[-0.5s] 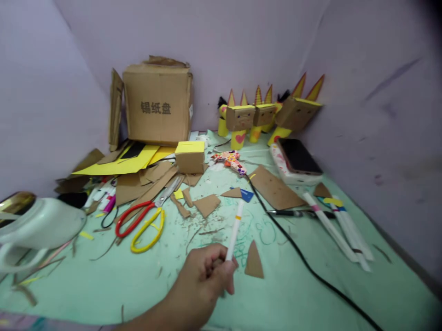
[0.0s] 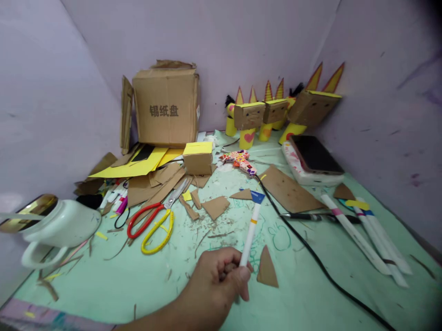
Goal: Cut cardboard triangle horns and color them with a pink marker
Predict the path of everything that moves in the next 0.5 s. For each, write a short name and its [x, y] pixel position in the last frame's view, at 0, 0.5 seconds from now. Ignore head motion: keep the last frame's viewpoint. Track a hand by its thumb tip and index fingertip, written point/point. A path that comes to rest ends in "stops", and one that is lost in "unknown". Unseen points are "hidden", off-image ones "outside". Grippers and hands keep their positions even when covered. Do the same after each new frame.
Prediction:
white marker with orange band and red tip: [249, 241] [271, 239]
left hand: [252, 267]/[249, 276] [252, 258]/[253, 270]

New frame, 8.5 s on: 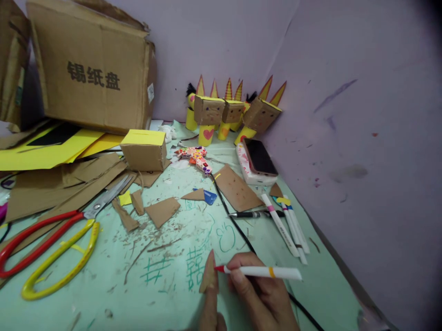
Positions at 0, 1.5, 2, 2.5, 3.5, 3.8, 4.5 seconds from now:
white marker with orange band and red tip: [259, 271] [254, 275] [258, 278] [261, 285] [268, 292] [276, 309] [281, 324]
right hand: [237, 270]/[229, 275] [232, 281]/[225, 286] [234, 283]/[226, 288] [236, 286]/[229, 294] [241, 291]/[233, 294] [243, 297]/[235, 297] [245, 308]/[235, 303]

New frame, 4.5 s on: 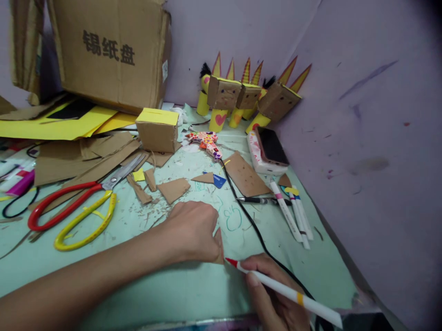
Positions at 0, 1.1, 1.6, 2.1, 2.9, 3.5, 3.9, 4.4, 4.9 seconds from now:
white marker with orange band and red tip: [283, 290] [279, 286] [280, 283] [281, 280] [274, 264] [273, 266] [271, 260] [266, 255] [268, 276]

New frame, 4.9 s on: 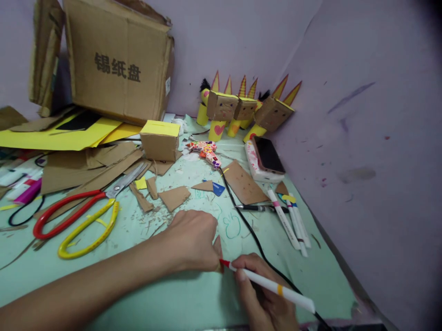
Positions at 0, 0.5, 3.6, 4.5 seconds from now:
white marker with orange band and red tip: [267, 283] [268, 284] [257, 285] [257, 276]
left hand: [218, 244]/[207, 244] [213, 240]/[214, 238] [209, 245]/[212, 239] [213, 246]/[213, 238]
right hand: [240, 271]/[232, 277] [240, 271]/[232, 276] [228, 274]/[220, 277] [231, 267]/[222, 271]

